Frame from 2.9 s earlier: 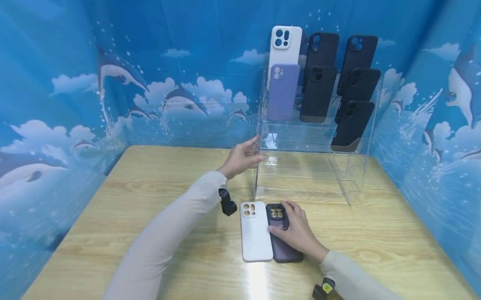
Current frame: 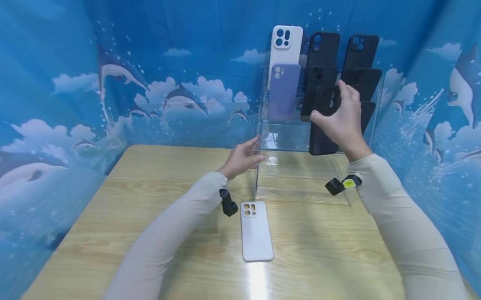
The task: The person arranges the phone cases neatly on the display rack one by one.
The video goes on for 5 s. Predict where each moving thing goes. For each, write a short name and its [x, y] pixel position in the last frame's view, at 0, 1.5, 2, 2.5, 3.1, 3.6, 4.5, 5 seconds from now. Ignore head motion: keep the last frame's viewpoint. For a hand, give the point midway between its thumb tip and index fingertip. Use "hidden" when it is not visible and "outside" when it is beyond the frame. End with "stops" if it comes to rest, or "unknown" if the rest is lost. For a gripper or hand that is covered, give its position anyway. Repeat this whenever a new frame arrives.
dark purple phone case: [325, 121] [315, 122] stops
right hand: [327, 94] [320, 100] [318, 101] [318, 102] [316, 110] [292, 161] [253, 214] [255, 216]

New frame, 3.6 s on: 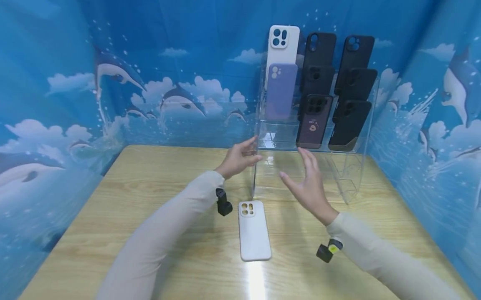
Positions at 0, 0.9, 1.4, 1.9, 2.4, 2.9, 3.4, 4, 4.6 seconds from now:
white phone case: [254, 230] [254, 231] [258, 231] [272, 231] [273, 232] [276, 232] [282, 217] [292, 166] [293, 124]
right hand: [289, 161] [251, 213] [253, 215] [266, 214] [263, 216] [264, 214] [271, 196] [287, 144] [293, 101]

